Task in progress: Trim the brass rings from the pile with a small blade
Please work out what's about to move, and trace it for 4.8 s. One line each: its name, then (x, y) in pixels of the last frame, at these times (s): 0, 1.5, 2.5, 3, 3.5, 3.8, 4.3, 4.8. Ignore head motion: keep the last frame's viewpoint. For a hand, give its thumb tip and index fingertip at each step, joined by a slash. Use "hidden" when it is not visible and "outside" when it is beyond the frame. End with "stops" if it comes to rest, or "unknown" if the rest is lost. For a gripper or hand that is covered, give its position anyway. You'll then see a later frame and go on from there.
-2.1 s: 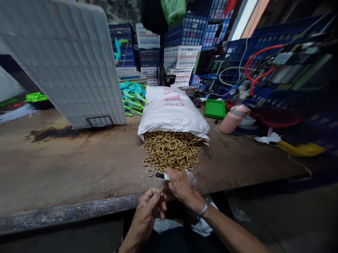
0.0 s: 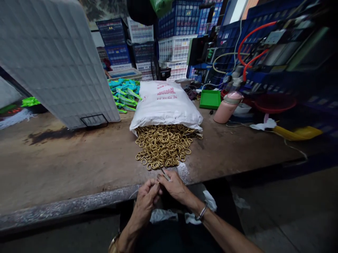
small blade with white wrapped handle: (166, 176) (146, 174) (166, 175) (168, 176) (167, 174) (168, 172) (159, 182) (147, 169)
brass ring: (158, 182) (138, 194) hidden hidden hidden hidden hidden hidden
brass ring: hidden hidden (154, 178) (160, 181) (160, 179) (159, 180) (155, 182) (143, 189)
left hand: (159, 183)/(160, 190) (137, 191)/(141, 187) (154, 177)/(154, 180) (159, 179)/(158, 184) (159, 180)/(160, 187) (157, 180)/(158, 187) (153, 180)/(154, 184) (142, 186)/(147, 194)
right hand: (159, 175)/(160, 182) (154, 173)/(150, 171) (156, 178)/(157, 182) (161, 175)/(163, 183) (160, 177)/(161, 182) (162, 173)/(163, 181) (166, 187)/(160, 184) (155, 172)/(151, 169)

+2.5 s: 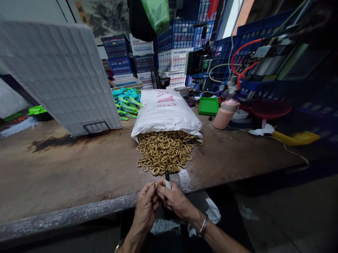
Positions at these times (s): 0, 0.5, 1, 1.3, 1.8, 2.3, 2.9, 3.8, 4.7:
small blade with white wrapped handle: (168, 181) (169, 183) (169, 181) (170, 179) (161, 189) (148, 175) (140, 171) (156, 181) (165, 180)
brass ring: (156, 185) (162, 188) (161, 186) (160, 187) (156, 189) (144, 196) hidden hidden hidden
brass ring: hidden hidden hidden hidden hidden hidden hidden (146, 185) (156, 185)
bunch of brass rings: hidden hidden hidden hidden hidden (140, 215) (131, 207) hidden hidden
left hand: (155, 184)/(156, 187) (160, 186)/(159, 191) (161, 187)/(161, 194) (159, 187)/(160, 195) (155, 187)/(155, 191) (143, 193)/(149, 201) (132, 193)/(134, 195) (144, 185)/(146, 189) (153, 185)/(154, 192)
right hand: (158, 184)/(159, 189) (162, 181)/(165, 190) (161, 184)/(163, 190) (163, 180)/(164, 188) (167, 195)/(161, 192) (157, 179)/(153, 176) (147, 172)/(146, 168) (149, 181)/(151, 186) (161, 180)/(159, 185)

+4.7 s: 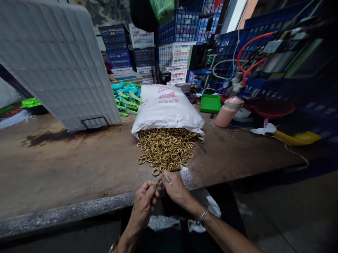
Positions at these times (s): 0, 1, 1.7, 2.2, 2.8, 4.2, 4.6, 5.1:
small blade with white wrapped handle: (167, 178) (153, 174) (153, 175) (159, 176) (162, 176) (165, 177) (157, 176) (164, 175)
brass ring: hidden hidden hidden (154, 179) (155, 180) (151, 185) hidden hidden
bunch of brass rings: hidden (140, 204) (139, 199) hidden hidden (145, 203) (141, 199) (148, 199)
left hand: (155, 183)/(155, 190) (143, 188)/(144, 187) (141, 183)/(141, 183) (150, 177)/(151, 180) (155, 179)/(155, 186) (148, 186)/(149, 193) (144, 185)/(146, 181) (150, 183)/(151, 185)
right hand: (162, 178)/(161, 183) (160, 178)/(158, 172) (158, 178)/(157, 174) (158, 177)/(157, 178) (157, 177)/(159, 181) (170, 180)/(167, 177) (163, 180)/(160, 174) (158, 175)/(159, 177)

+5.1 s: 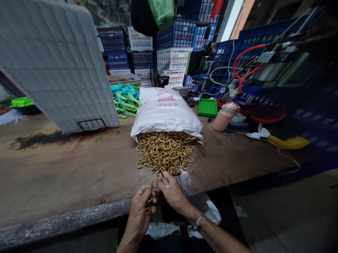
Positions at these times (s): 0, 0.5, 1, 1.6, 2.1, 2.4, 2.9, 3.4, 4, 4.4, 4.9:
small blade with white wrapped handle: (165, 180) (164, 182) (165, 181) (157, 190) (156, 190) (155, 189) (137, 165) (143, 159) (162, 180) (169, 177) (169, 183)
brass ring: (155, 183) (154, 186) (156, 187) (153, 192) (151, 194) (149, 199) hidden hidden hidden hidden hidden
brass ring: hidden hidden hidden hidden hidden hidden hidden hidden (153, 186) (160, 185) (161, 189)
bunch of brass rings: (148, 206) (141, 198) (145, 198) hidden hidden hidden (124, 213) (124, 208) (148, 204) (153, 208) (159, 212)
left hand: (151, 189)/(151, 191) (154, 188)/(154, 192) (155, 188)/(157, 196) (154, 189)/(154, 197) (153, 191)/(154, 199) (150, 203)/(151, 212) (124, 194)/(127, 199) (125, 191)/(127, 195) (151, 183)/(152, 188) (160, 186)/(160, 189) (162, 189)/(162, 199)
right hand: (158, 181)/(160, 182) (156, 181)/(159, 187) (158, 180)/(159, 189) (166, 197)/(158, 191) (164, 197)/(158, 192) (163, 195)/(158, 193) (143, 167)/(142, 163) (147, 162)/(145, 161) (154, 182)/(158, 187) (161, 179)/(163, 188) (162, 184)/(165, 189)

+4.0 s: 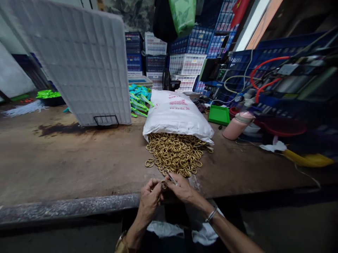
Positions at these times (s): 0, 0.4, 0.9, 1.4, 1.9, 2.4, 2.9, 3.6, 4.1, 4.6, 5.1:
small blade with white wrapped handle: (172, 180) (179, 177) (179, 183) (177, 186) (172, 191) (161, 170) (146, 163) (145, 163) (142, 166) (139, 163) (137, 161)
brass ring: (163, 184) (170, 184) (171, 188) (173, 187) (172, 191) (158, 192) hidden hidden hidden hidden hidden
bunch of brass rings: (158, 201) (163, 205) (169, 209) (170, 206) (171, 206) (154, 206) (142, 203) (146, 202) stops
left hand: (162, 181)/(162, 186) (172, 185)/(170, 188) (173, 187)/(171, 198) (173, 187)/(172, 195) (174, 188)/(171, 195) (156, 188)/(159, 193) (143, 188)/(146, 193) (148, 184)/(148, 192) (148, 185)/(149, 193) (150, 185)/(149, 192) (151, 185)/(150, 188)
right hand: (164, 180)/(168, 186) (172, 178)/(173, 188) (172, 183)/(174, 189) (178, 188)/(176, 190) (181, 197)/(173, 190) (170, 175)/(165, 171) (153, 163)/(153, 164) (152, 162)/(150, 161) (147, 166)/(147, 164) (145, 166)/(144, 162) (144, 163)/(141, 162)

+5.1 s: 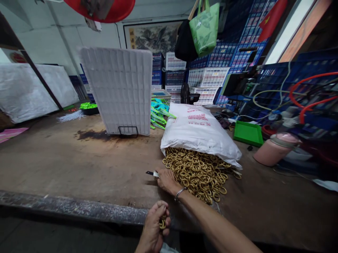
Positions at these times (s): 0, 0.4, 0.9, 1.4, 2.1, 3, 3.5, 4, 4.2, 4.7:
small blade with white wrapped handle: (153, 174) (175, 184) (199, 199) (230, 213) (236, 224) (202, 230) (212, 228) (211, 228) (210, 229) (208, 236)
brass ring: hidden (170, 196) (190, 211) (223, 220) (222, 228) (205, 232) hidden hidden hidden hidden
bunch of brass rings: (163, 223) (157, 210) hidden hidden outside outside outside hidden hidden hidden
left hand: (167, 205)/(166, 207) (167, 203)/(163, 195) (191, 216)/(192, 210) (230, 225)/(228, 231) (222, 228)/(217, 234) (208, 229)/(203, 238) (205, 239)/(204, 246) (204, 243)/(202, 250) outside/(206, 250) (214, 234)/(208, 243)
right hand: (160, 178)/(157, 176) (171, 193)/(170, 196) (192, 210)/(191, 209) (223, 215)/(223, 222) (229, 223)/(226, 233) (210, 240)/(203, 231) (226, 240)/(217, 228) (225, 237)/(216, 228) (224, 239)/(215, 229) (226, 247)/(215, 238)

